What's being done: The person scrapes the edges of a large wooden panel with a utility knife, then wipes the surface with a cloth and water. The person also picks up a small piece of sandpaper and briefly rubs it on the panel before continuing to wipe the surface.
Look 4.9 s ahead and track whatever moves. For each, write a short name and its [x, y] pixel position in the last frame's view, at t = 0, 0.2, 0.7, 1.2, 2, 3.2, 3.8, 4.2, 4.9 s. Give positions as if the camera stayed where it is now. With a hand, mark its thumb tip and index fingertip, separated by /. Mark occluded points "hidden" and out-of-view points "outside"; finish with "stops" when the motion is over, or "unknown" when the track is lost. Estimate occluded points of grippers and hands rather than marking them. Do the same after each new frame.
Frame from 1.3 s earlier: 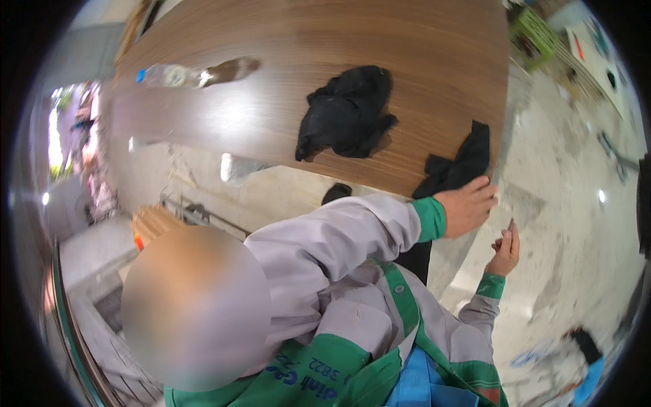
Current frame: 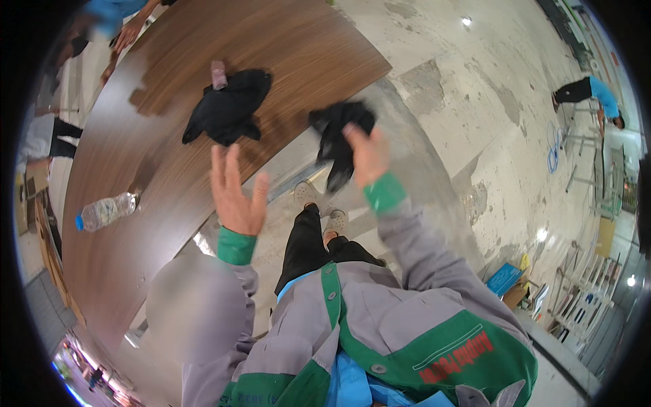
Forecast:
black wiping cloth: [339, 132] [343, 88] [347, 104] [275, 92] [343, 86] [169, 148] [308, 120] [380, 77] [264, 226]
clear water bottle with blue cap: [107, 212] [107, 212] [107, 212] [107, 212] [107, 212] [121, 270] [166, 258] [195, 238] [210, 293]
left hand: [261, 173]/[235, 145] [242, 133]/[220, 113] [217, 109]/[186, 95] [209, 112]/[181, 105] [237, 157]/[211, 136] [146, 265]/[134, 252] [196, 270]/[181, 249] [221, 260]/[210, 233] [209, 296]/[214, 286]
right hand: [350, 122]/[343, 116] [338, 105]/[345, 99] [361, 93]/[362, 83] [259, 119]/[262, 110] [307, 112]/[310, 90] [162, 190]/[158, 179] [273, 138]/[303, 122] [351, 86]/[371, 80] [266, 244]/[254, 232]

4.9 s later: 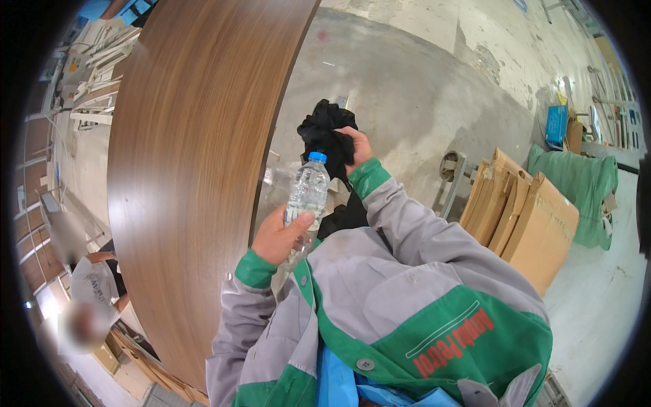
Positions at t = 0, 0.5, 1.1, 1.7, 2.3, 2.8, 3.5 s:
black wiping cloth: [328, 134] [308, 151] [292, 47] outside [306, 11] [262, 188] [248, 263]
clear water bottle with blue cap: [308, 193] [310, 199] [173, 133] [178, 146] [177, 143] [185, 129] [187, 276]
left hand: [310, 213]/[310, 211] [311, 224]/[305, 207] [191, 132]/[183, 127] [206, 142]/[193, 135] [210, 138]/[198, 130] [218, 133]/[208, 126] [211, 263]/[198, 248]
right hand: [339, 128]/[320, 126] [322, 126]/[308, 133] [286, 37]/[310, 32] outside outside [248, 207]/[262, 181] [240, 275]/[250, 255]

